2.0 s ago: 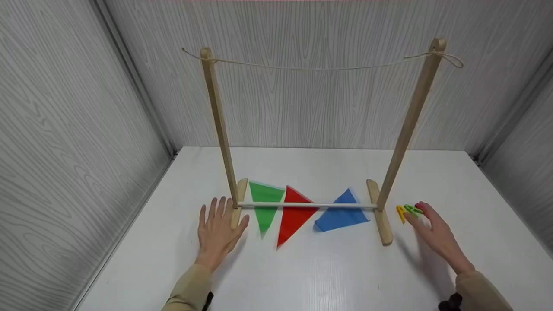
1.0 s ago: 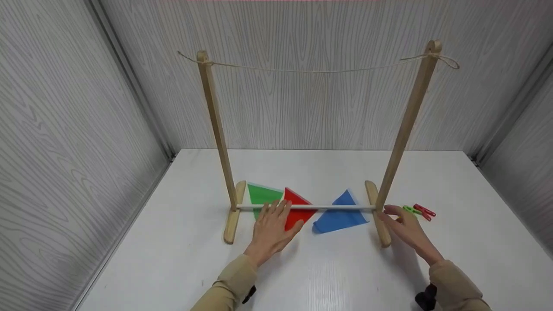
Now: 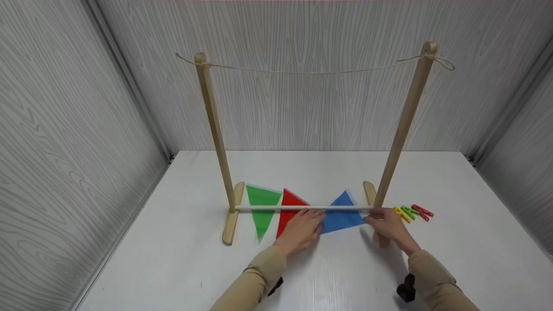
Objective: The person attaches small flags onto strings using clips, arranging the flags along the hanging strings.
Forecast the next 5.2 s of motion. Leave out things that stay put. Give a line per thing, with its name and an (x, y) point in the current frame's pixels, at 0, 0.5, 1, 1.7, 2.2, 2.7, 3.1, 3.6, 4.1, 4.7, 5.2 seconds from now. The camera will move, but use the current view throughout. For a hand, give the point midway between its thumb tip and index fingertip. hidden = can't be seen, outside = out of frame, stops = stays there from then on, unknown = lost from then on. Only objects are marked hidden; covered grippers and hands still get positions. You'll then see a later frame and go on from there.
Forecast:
blue triangular flag: (341, 217) (341, 217) (342, 216) (340, 220) (343, 226) (346, 232) (361, 236) (369, 233) (357, 230) (349, 231) (345, 231)
left hand: (320, 218) (319, 223) (319, 229) (318, 231) (317, 232) (315, 227) (314, 224) (315, 217) (318, 211) stops
right hand: (362, 211) (361, 210) (361, 211) (358, 213) (357, 215) (359, 217) (366, 212) (366, 202) (354, 201) (345, 203) (344, 201)

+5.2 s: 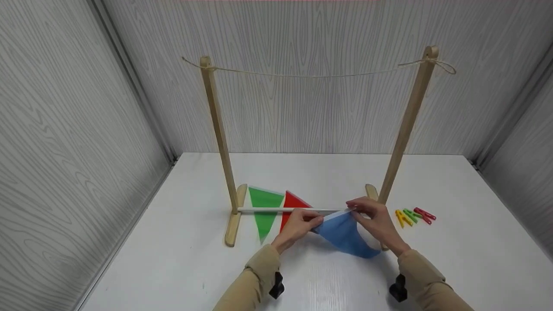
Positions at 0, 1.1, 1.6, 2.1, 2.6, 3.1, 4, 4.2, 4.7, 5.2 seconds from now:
blue triangular flag: (347, 233) (344, 230) (341, 226) (342, 227) (341, 227) (341, 227) (341, 221) (339, 218) (338, 208) (339, 196)
red clothespin: (424, 215) (424, 215) (425, 215) (425, 214) (425, 215) (425, 216) (420, 201) (419, 192) (417, 176) (419, 164)
left hand: (321, 214) (318, 209) (315, 207) (314, 206) (313, 208) (313, 207) (314, 203) (312, 199) (313, 192) (313, 181)
right hand: (346, 204) (355, 199) (401, 194) (423, 208) (425, 214) (423, 216) (419, 200) (420, 189) (420, 173) (425, 162)

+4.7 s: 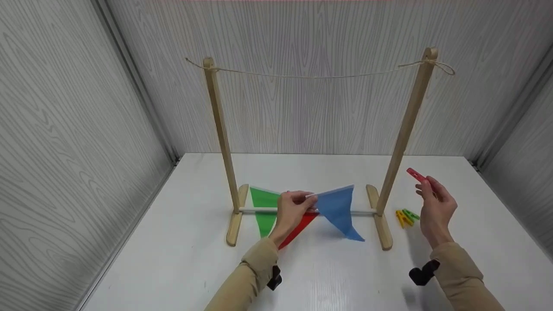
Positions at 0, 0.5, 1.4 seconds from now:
blue triangular flag: (339, 208) (339, 196) (349, 172)
red clothespin: (417, 176) (419, 165) (433, 133)
left hand: (314, 192) (313, 181) (320, 158)
right hand: (420, 173) (425, 163) (441, 131)

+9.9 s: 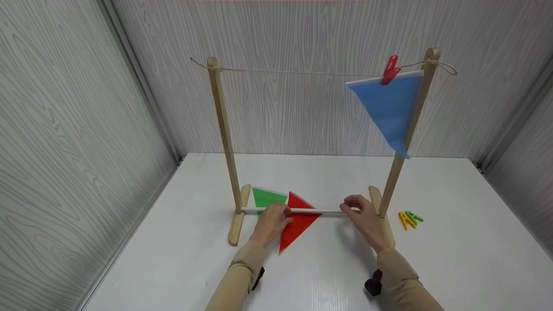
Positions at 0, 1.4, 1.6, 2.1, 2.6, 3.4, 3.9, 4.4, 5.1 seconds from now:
red triangular flag: (298, 219) (305, 225) (305, 226) (308, 232) (309, 235) (310, 238) (319, 239) (326, 232) (327, 230)
left hand: (288, 212) (296, 222) (298, 223) (303, 223) (304, 225) (304, 224) (307, 218) (303, 203) (299, 204)
right hand: (339, 198) (328, 215) (327, 216) (325, 218) (325, 221) (326, 219) (328, 210) (328, 201) (332, 199)

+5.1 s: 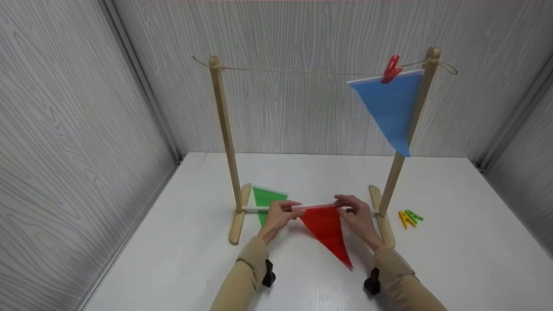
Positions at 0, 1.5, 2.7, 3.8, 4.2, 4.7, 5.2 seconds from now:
red triangular flag: (327, 229) (324, 227) (325, 228) (322, 222) (321, 219) (318, 212) (315, 194)
green clothespin: (414, 215) (412, 216) (413, 214) (411, 203) (408, 201) (405, 194) (404, 184)
left hand: (300, 203) (299, 204) (300, 205) (298, 199) (296, 197) (294, 188) (291, 173)
right hand: (333, 198) (411, 211) (410, 213) (413, 197) (411, 194) (408, 188) (407, 180)

